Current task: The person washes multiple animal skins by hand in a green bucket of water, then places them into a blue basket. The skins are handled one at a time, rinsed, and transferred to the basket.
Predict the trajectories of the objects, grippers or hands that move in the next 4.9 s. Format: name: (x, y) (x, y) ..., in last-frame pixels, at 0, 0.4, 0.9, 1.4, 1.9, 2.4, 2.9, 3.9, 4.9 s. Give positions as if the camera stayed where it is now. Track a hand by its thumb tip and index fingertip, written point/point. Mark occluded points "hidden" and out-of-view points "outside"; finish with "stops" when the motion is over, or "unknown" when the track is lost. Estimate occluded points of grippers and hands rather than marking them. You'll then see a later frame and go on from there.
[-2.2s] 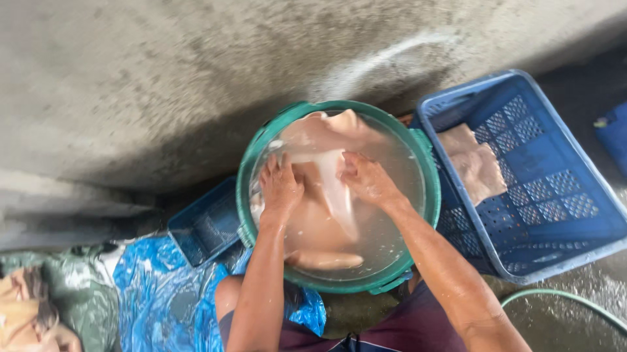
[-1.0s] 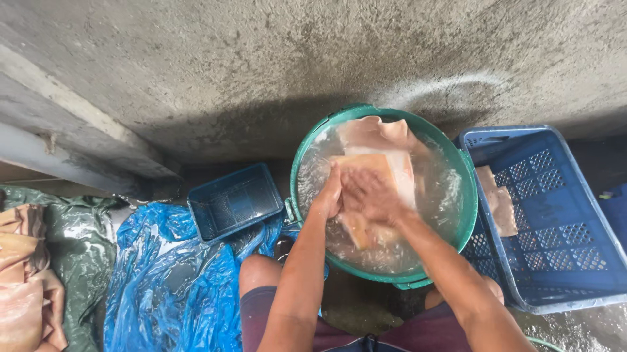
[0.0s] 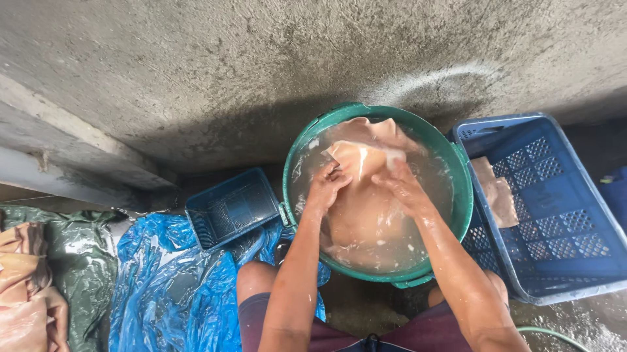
animal skin with red stamp: (364, 186) (370, 184) (382, 167) (379, 165) (390, 171) (401, 165) (397, 174) (390, 177) (366, 161)
left hand: (349, 179)/(341, 164) (313, 160)/(335, 161) (355, 185)/(358, 189) (349, 176)/(349, 192) (365, 191)/(355, 164) (366, 166)/(366, 164) (359, 171)/(367, 182) (378, 204)/(368, 188) (332, 156)/(350, 154)
right hand: (378, 181)/(391, 160) (389, 171)/(390, 150) (367, 179)/(389, 150) (352, 230)/(349, 193) (411, 160)/(403, 151) (380, 149)/(392, 122) (381, 175)/(389, 152) (398, 169)/(409, 147) (397, 165)/(412, 143)

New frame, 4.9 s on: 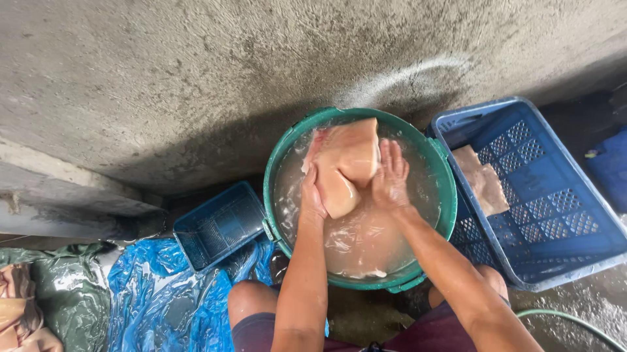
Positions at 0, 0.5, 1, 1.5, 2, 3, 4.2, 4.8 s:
animal skin with red stamp: (343, 164) (350, 159) (352, 164) (381, 172) (373, 173) (344, 177) (344, 177) (363, 183)
small white fat scrap: hidden hidden hidden hidden hidden (239, 169) (220, 209) (220, 209)
left hand: (312, 163)/(330, 159) (329, 184)/(327, 171) (336, 186)/(319, 179) (359, 208)/(352, 190) (334, 176)/(334, 173) (231, 175)/(234, 169) (329, 213)/(328, 215) (351, 219)/(343, 212)
right hand: (377, 164)/(389, 141) (354, 182)/(380, 150) (355, 224)/(352, 184) (400, 164)/(390, 161) (309, 170)/(311, 141) (237, 163)/(237, 161) (347, 221)/(342, 217) (369, 249)/(363, 248)

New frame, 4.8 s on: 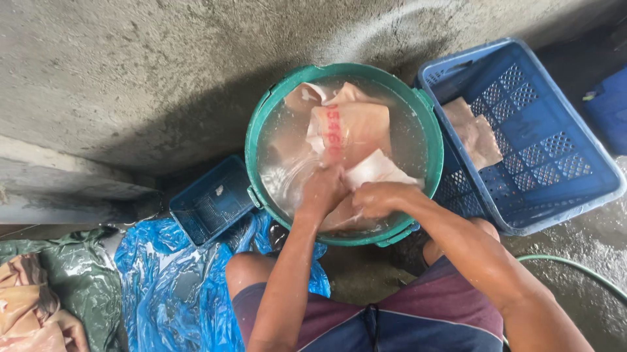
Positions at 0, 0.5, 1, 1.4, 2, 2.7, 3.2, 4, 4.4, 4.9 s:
animal skin with red stamp: (355, 147) (358, 151) (348, 131) (338, 133) (365, 117) (353, 109) (335, 113) (343, 114) (346, 110) (342, 119)
left hand: (348, 185)/(339, 179) (355, 168)/(346, 159) (330, 160)/(333, 144) (330, 148)/(331, 151) (324, 130)/(320, 114) (323, 134)/(322, 142) (322, 143)/(314, 145) (327, 145)/(322, 149) (329, 140)/(322, 136) (328, 155)/(322, 155)
right hand: (369, 213)/(364, 213) (378, 168)/(374, 141) (327, 164)/(327, 134) (349, 166)/(363, 126) (399, 119)/(379, 108) (320, 167)/(334, 125) (329, 146)/(329, 118) (326, 115)/(325, 113) (327, 85)/(324, 110) (332, 146)/(324, 121)

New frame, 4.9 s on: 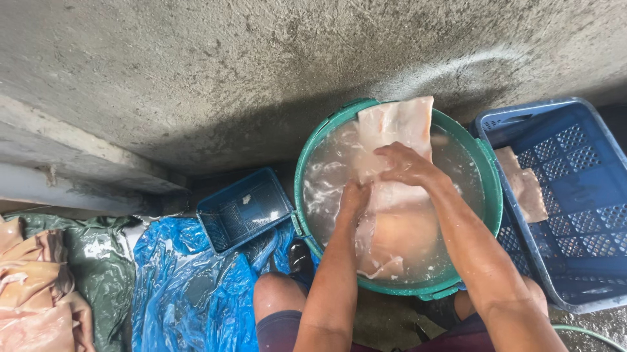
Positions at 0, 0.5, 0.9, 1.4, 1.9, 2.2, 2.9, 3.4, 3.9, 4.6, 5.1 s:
animal skin with red stamp: (396, 152) (398, 149) (398, 144) (401, 142) (401, 147) (401, 147) (401, 147) (387, 152) (388, 152) (371, 169) (368, 191)
thin white fat scrap: hidden hidden hidden (395, 175) (309, 158) (226, 175) (241, 205) (251, 227) stops
left hand: (372, 183)/(364, 182) (378, 180)/(376, 158) (404, 193)/(387, 160) (401, 185)/(394, 172) (303, 166)/(302, 168) (210, 176)/(212, 179) (318, 169)/(317, 151) (368, 176)/(356, 177) (376, 213)/(367, 188) (351, 160)/(344, 154) (347, 191)/(339, 186)
right hand: (381, 177)/(377, 150) (398, 175)/(394, 170) (410, 175)/(403, 166) (412, 177)/(402, 165) (314, 157)/(308, 152) (228, 169)/(226, 166) (333, 160)/(336, 138) (382, 194)/(383, 168) (384, 208)/(386, 164) (386, 141)/(394, 115) (364, 197)/(358, 170)

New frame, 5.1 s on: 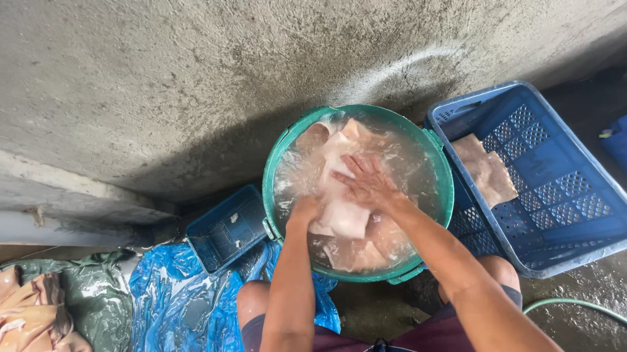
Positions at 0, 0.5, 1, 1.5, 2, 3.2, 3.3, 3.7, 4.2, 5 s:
animal skin with red stamp: (345, 191) (351, 191) (361, 195) (375, 163) (359, 175) (428, 170) (440, 167) outside outside (487, 216)
left hand: (326, 194)/(318, 191) (400, 225)/(388, 210) (359, 189)/(363, 190) (369, 187)/(355, 168) (373, 195)/(362, 177) (384, 198)/(378, 172) (390, 195)/(384, 169) (494, 174)/(490, 145) (546, 213)/(544, 197) (448, 225)/(439, 206)
right hand: (340, 197)/(332, 172) (368, 184)/(375, 160) (384, 169)/(375, 164) (407, 157)/(410, 135) (390, 210)/(385, 165) (440, 171)/(457, 136) (454, 168)/(474, 132) outside outside (497, 223)/(505, 215)

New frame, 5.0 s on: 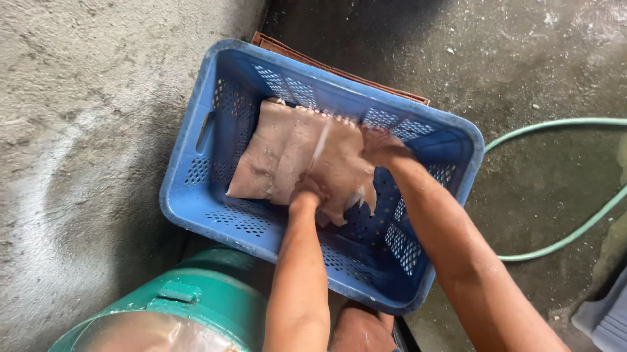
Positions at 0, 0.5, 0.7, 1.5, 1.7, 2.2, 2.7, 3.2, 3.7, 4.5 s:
animal skin with red stamp: (343, 168) (331, 189) stops
left hand: (329, 196)/(307, 180) (330, 183)/(295, 152) (299, 189)/(263, 149) outside outside outside outside outside outside outside
right hand: (362, 149)/(364, 125) (350, 161)/(347, 121) (313, 173)/(313, 124) outside/(114, 348) outside outside outside outside outside outside

